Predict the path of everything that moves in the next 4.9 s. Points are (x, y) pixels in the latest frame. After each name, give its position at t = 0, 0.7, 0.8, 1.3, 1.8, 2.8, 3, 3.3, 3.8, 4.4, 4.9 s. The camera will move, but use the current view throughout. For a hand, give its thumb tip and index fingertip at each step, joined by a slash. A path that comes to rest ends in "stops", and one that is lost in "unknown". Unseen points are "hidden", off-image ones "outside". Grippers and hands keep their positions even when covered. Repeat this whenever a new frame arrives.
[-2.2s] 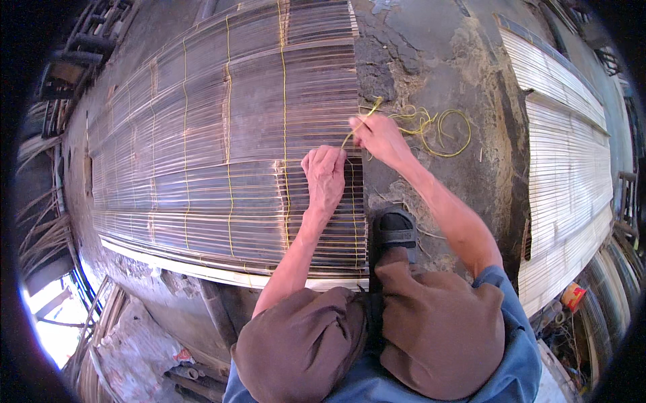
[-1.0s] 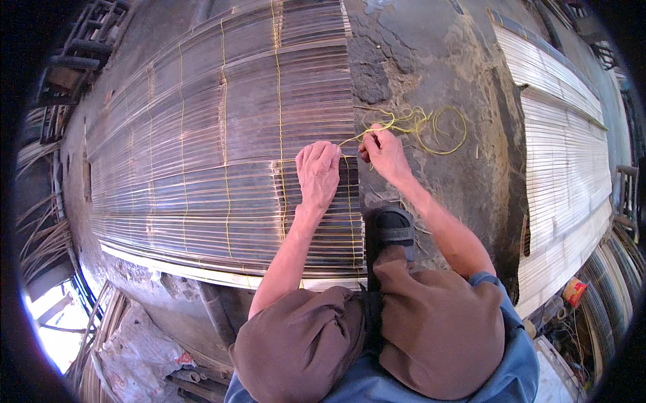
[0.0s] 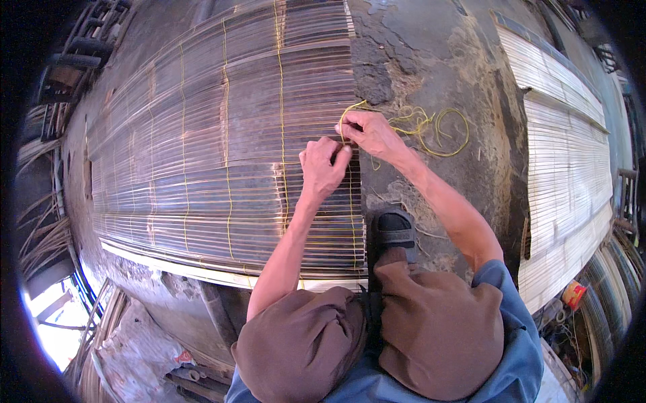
yellow string: (417, 123) (417, 122) (418, 124) (418, 122) (415, 123) (482, 64) (475, 60) (428, 69) (435, 69) (515, 79) (446, 98)
left hand: (346, 150)/(339, 152) (343, 141)/(342, 143) (342, 141)/(342, 144) (343, 141)/(340, 146) (343, 141)/(341, 142) (345, 135)/(344, 142) (348, 133)/(345, 141) (346, 137)/(342, 142) (349, 135)/(344, 139) (346, 136)/(343, 141) (351, 134)/(347, 138)
right hand: (343, 129)/(346, 128) (339, 103)/(345, 108) (343, 105)/(346, 110) (351, 135)/(337, 133) (365, 142)/(370, 147) unknown

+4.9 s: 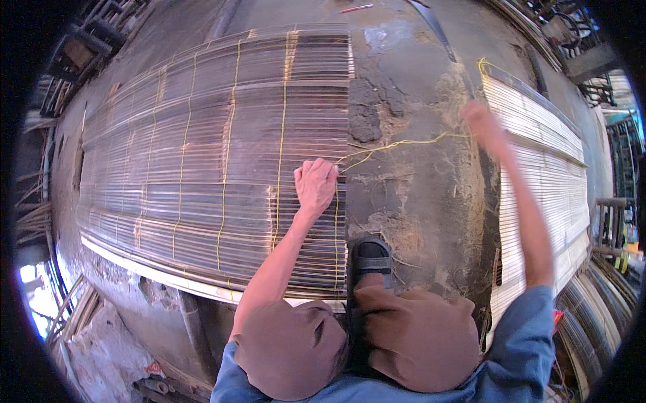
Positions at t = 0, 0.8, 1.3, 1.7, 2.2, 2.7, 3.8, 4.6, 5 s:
yellow string: (429, 140) (463, 120) (418, 167) (423, 149) (423, 144) (425, 139) (421, 147) stops
left hand: (342, 167)/(337, 170) (339, 169)/(335, 172) (334, 169)/(330, 172) (335, 168)/(331, 171) (337, 171)/(334, 172) (334, 162)/(331, 163) (334, 162)/(331, 160) (331, 158)/(327, 159) (335, 160)/(332, 158)
right hand: (478, 117)/(478, 114) (574, 68)/(574, 71) (442, 136)/(446, 135) (340, 161)/(338, 163) (346, 148)/(351, 155) (349, 134)/(349, 147) (355, 164)/(358, 169) (333, 147)/(332, 146) (351, 156)/(356, 161)

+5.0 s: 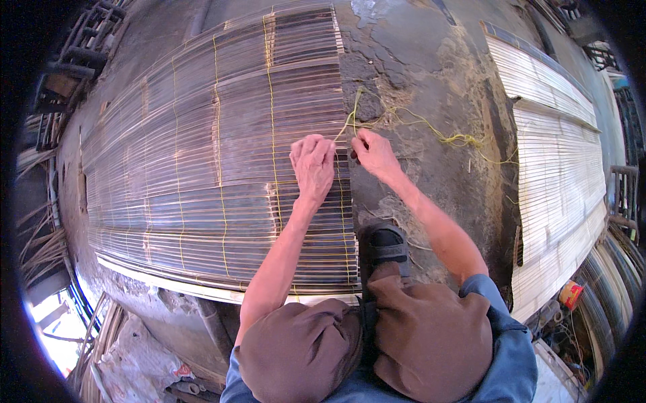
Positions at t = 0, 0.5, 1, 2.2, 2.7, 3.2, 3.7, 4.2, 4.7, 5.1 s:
left hand: (335, 145)/(332, 143) (334, 135)/(330, 138) (333, 139)/(329, 141) (333, 132)/(328, 134) (333, 129)/(330, 129) (330, 126)/(328, 131) (336, 128)/(332, 131) (328, 119)/(327, 121) (330, 120)/(328, 125) (333, 121)/(329, 123)
right hand: (352, 138)/(359, 143) (335, 104)/(338, 115) (331, 123)/(334, 124) (329, 121)/(330, 120) (355, 129)/(360, 133) (332, 102)/(330, 110) (340, 105)/(348, 110) (343, 93)/(346, 106) (333, 111)/(328, 113) (348, 113)/(356, 122)

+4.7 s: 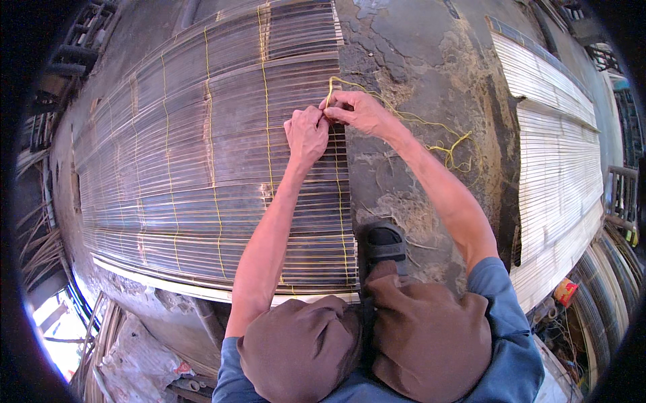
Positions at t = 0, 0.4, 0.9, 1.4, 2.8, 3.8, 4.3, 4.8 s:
yellow string: (426, 123) (423, 125) (427, 124) (427, 126) (412, 118) (403, 137) (494, 91) (405, 53)
dark bamboo slat blind: (212, 169) (212, 169) (212, 169) (212, 169) (200, 176) (192, 203) stops
left hand: (326, 116)/(323, 121) (329, 118)/(324, 119) (323, 107)/(322, 110) (325, 112)/(323, 113) (335, 102)/(330, 108) (335, 215)/(331, 216) (328, 211)/(324, 212) (322, 183)/(310, 165)
right hand: (329, 107)/(323, 110) (344, 109)/(353, 118) (324, 76)/(329, 89) (324, 101)/(325, 101) (334, 156)/(332, 163) (395, 119)/(388, 137) unknown

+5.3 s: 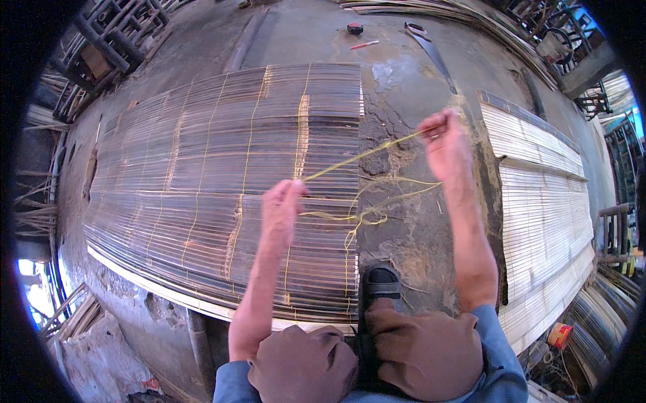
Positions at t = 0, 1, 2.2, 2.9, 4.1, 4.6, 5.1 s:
yellow string: (373, 181) (336, 184) (404, 140) (392, 149) (426, 159) (463, 193) (412, 172)
left hand: (301, 182)/(307, 193) (334, 138)/(330, 149) (333, 169)/(329, 168) (354, 246)/(354, 244) (353, 244)/(349, 246) stops
right hand: (448, 110)/(439, 115) (350, 168)/(344, 164) (365, 202)/(365, 223) (325, 194)/(340, 208) (365, 222)/(360, 226) (560, 91)/(555, 91) (366, 239)/(366, 240)

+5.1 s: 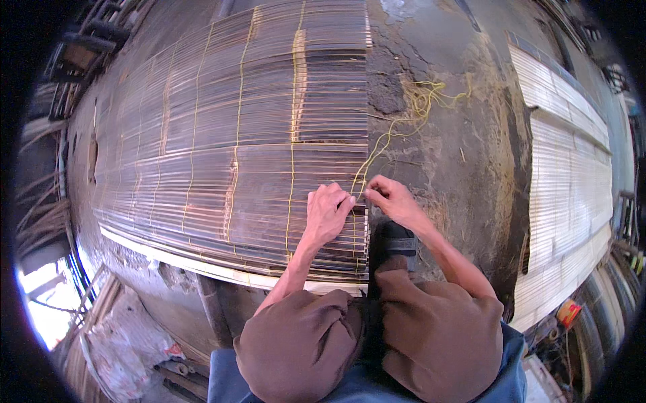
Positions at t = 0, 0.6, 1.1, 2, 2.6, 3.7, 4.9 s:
yellow string: (416, 116) (427, 130) (422, 133) stops
left hand: (353, 201)/(347, 204) (355, 200)/(348, 202) (346, 198)/(344, 197) (346, 186)/(341, 189) stops
right hand: (367, 194)/(367, 194) (356, 179)/(365, 182) (372, 181)/(377, 188) (367, 169)/(370, 181) (340, 154)/(346, 165) (376, 171)/(380, 176) (373, 182)/(378, 186)

